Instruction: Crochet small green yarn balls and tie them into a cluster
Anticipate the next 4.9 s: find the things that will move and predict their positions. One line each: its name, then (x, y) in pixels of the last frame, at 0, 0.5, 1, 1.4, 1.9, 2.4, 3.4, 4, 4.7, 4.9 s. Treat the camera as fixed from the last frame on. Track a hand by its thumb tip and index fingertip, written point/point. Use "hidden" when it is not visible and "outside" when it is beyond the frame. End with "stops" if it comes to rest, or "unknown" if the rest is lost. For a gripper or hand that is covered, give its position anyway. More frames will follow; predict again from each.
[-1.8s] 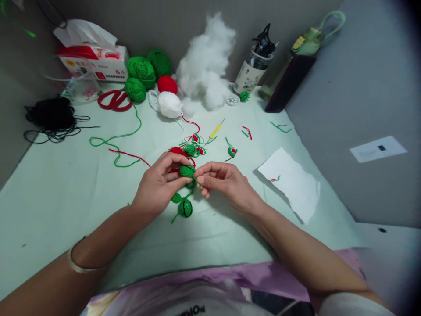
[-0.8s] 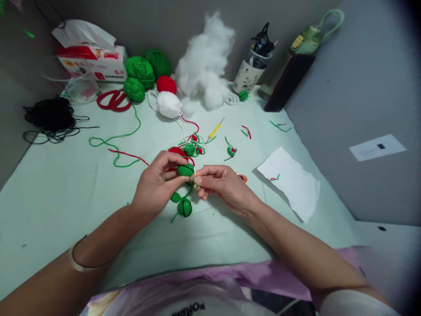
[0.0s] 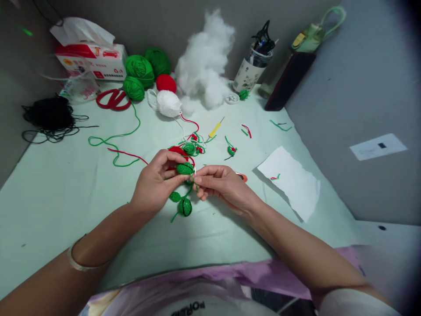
left hand: (191, 176)/(183, 165) (190, 175)/(183, 164) (191, 178)/(185, 166) (190, 178)/(187, 167) (188, 178)/(191, 169) (191, 176)/(193, 161) (190, 172)/(188, 158) (187, 167)/(182, 159) (195, 175)/(186, 163) (198, 182)/(191, 167)
right hand: (192, 179)/(194, 182) (191, 181)/(193, 183) (190, 186)/(193, 188) (190, 188)/(192, 191) (190, 188)/(192, 190) (198, 179)/(194, 184) (208, 160)/(199, 172) (198, 177)/(200, 173) (201, 178)/(202, 185) (200, 178)/(202, 186)

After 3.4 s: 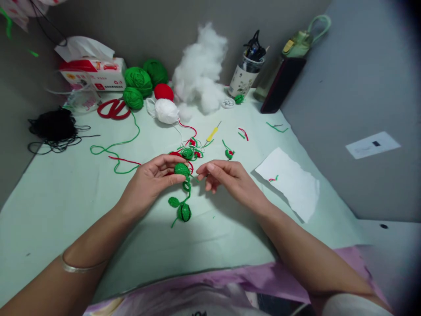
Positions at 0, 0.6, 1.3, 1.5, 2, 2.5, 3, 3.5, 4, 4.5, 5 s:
green crocheted balls on a stem: (184, 189) (183, 188) (185, 189) (186, 191) (191, 197) (186, 197) (186, 195) (187, 195) (180, 186) (183, 188) (184, 188)
orange thread snips: (234, 180) (234, 180) (234, 180) (234, 180) (234, 180) (234, 180) (220, 177) (210, 175) (213, 167) (207, 168) (204, 172)
left hand: (188, 177)/(185, 163) (185, 172)/(180, 164) (192, 180)/(184, 168) (196, 186)/(189, 171) (201, 191)/(198, 173) (195, 182)/(191, 179) (194, 178)/(193, 179) (190, 174)/(189, 174) (182, 166)/(183, 160) (188, 173)/(190, 165) (189, 175)/(191, 168)
right hand: (205, 164)/(196, 177) (196, 182)/(198, 178) (199, 182)/(200, 190) (197, 182)/(200, 190) (198, 182)/(197, 181) (228, 144)/(230, 149) (202, 168)/(207, 178) (207, 166)/(210, 174) (216, 164)/(215, 174) (204, 166)/(202, 180) (198, 173)/(199, 186)

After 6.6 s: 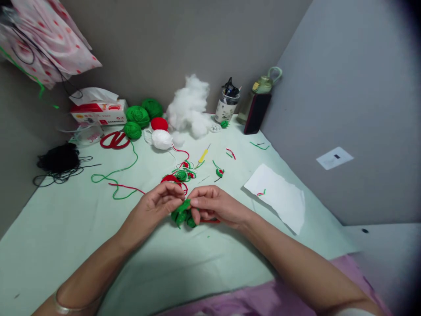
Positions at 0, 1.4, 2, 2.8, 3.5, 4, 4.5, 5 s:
green crocheted balls on a stem: (184, 213) (165, 199) (149, 208) (174, 236) (171, 238) stops
small red and green crochet piece: (190, 175) (190, 175) (190, 175) (190, 175) (190, 175) (189, 178) (182, 199) (193, 187)
loose coil of red yarn: (172, 182) (172, 182) (172, 182) (172, 182) (138, 171) (141, 179) stops
single small green crocheted ball: (182, 176) (182, 176) (182, 176) (182, 176) (164, 172) stops
left hand: (184, 202)/(181, 197) (156, 180)/(156, 180) (160, 182)/(157, 185) (185, 199)/(189, 202) (160, 186)/(166, 178) (177, 197)/(184, 191) (181, 203)/(183, 181) (183, 205)/(190, 204)
right hand: (190, 201)/(190, 208) (184, 218)/(174, 201) (195, 196)/(190, 198) (213, 184)/(209, 189) (207, 181)/(199, 181) (193, 185)/(189, 187) (189, 198)/(186, 200) (197, 186)/(198, 186)

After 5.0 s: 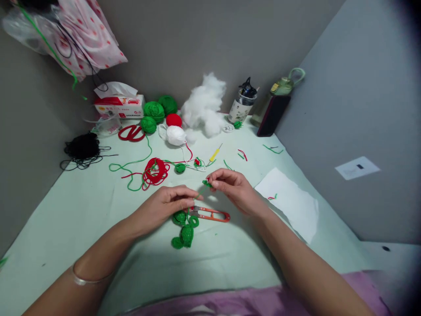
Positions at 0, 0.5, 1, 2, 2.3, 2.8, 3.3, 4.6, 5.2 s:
small red and green crochet piece: (207, 183) (199, 187) (200, 192) (194, 188) (194, 188) hidden hidden hidden hidden
left hand: (196, 200)/(201, 199) (184, 179)/(184, 192) (197, 197)/(202, 200) (196, 192)/(199, 197) (196, 193)/(200, 199) (193, 198)/(200, 201) (194, 190)/(193, 210) (191, 197)/(208, 179) (190, 198)/(205, 178)
right hand: (211, 183)/(211, 183) (204, 185)/(204, 185) (205, 186)/(207, 186) (207, 183)/(212, 188) (207, 183)/(212, 186) (195, 194)/(196, 195) (201, 191)/(199, 196) (198, 188)/(202, 199) (196, 187)/(198, 199)

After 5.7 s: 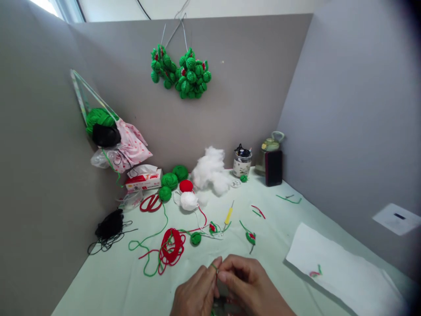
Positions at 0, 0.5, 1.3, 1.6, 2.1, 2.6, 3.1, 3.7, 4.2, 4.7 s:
left hand: (211, 284)/(222, 258) (211, 288)/(223, 259) (211, 283)/(223, 257) (212, 283)/(224, 257) (213, 283)/(224, 257) (210, 280)/(218, 258) (209, 280)/(220, 261) (209, 279)/(220, 265) (209, 278)/(219, 265) (211, 271)/(210, 272)
right hand: (216, 274)/(219, 290) (215, 270)/(217, 288) (220, 275)/(219, 287) (219, 276)/(218, 287) (218, 277)/(219, 289) (219, 272)/(222, 284) (217, 270)/(224, 285) (217, 268)/(225, 283) (219, 262)/(224, 275) (215, 280)/(217, 288)

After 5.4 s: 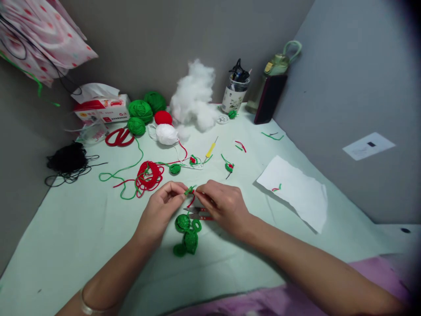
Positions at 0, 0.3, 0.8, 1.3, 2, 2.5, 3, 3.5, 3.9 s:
green crocheted balls on a stem: (187, 234) (187, 234) (187, 234) (187, 234) (187, 234) (187, 234) (189, 230) (193, 208) (195, 206)
small red and green crochet piece: (190, 192) (188, 193) (192, 191) (194, 202) (195, 205) (196, 208) (208, 202) (207, 202) hidden
metal yarn needle: hidden hidden hidden hidden hidden (205, 180) (211, 168) (200, 181) (201, 182)
left hand: (189, 195)/(184, 198) (187, 194)/(180, 197) (182, 187)/(180, 187) (193, 200)/(191, 201) (191, 191)/(195, 196) (191, 209)/(192, 202) (194, 216)/(193, 218) (193, 194)/(195, 196) (193, 194)/(197, 192)
right hand: (197, 193)/(199, 200) (197, 193)/(198, 198) (198, 193)/(196, 196) (203, 188)/(201, 193) (198, 195)/(196, 201) (207, 178)/(209, 182) (210, 171)/(212, 177) (201, 188)/(205, 192) (202, 185)/(204, 189)

